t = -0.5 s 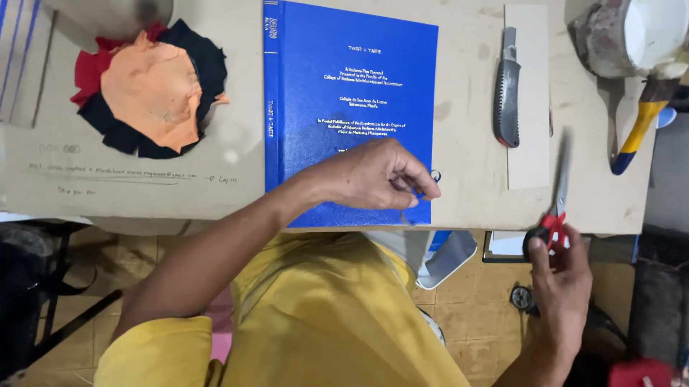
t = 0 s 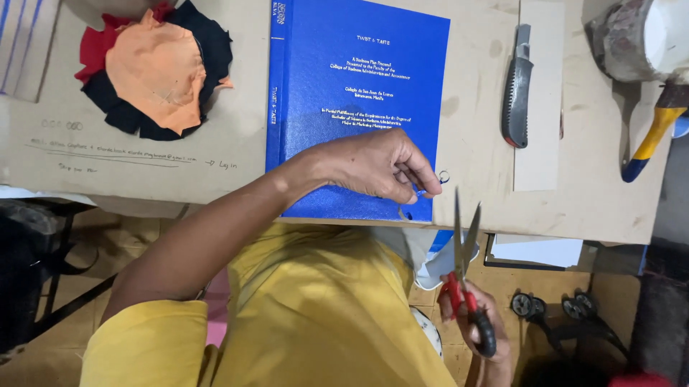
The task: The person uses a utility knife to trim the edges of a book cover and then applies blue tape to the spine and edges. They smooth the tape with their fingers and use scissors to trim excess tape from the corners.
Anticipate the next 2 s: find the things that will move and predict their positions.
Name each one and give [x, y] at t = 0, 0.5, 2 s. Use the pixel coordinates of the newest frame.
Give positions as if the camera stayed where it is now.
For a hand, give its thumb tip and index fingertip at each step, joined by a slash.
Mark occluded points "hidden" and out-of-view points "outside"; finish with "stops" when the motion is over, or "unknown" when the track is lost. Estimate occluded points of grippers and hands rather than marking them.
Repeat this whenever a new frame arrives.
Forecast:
red and black scissors: [460, 279] [439, 279] [578, 224]
thin curled strip of blue tape: [442, 177] [446, 185] [448, 75]
left hand: [410, 201]/[439, 194] [412, 204]/[441, 200] [401, 129]/[445, 106]
right hand: [466, 329]/[444, 278] [457, 330]/[446, 281] [544, 260]/[572, 240]

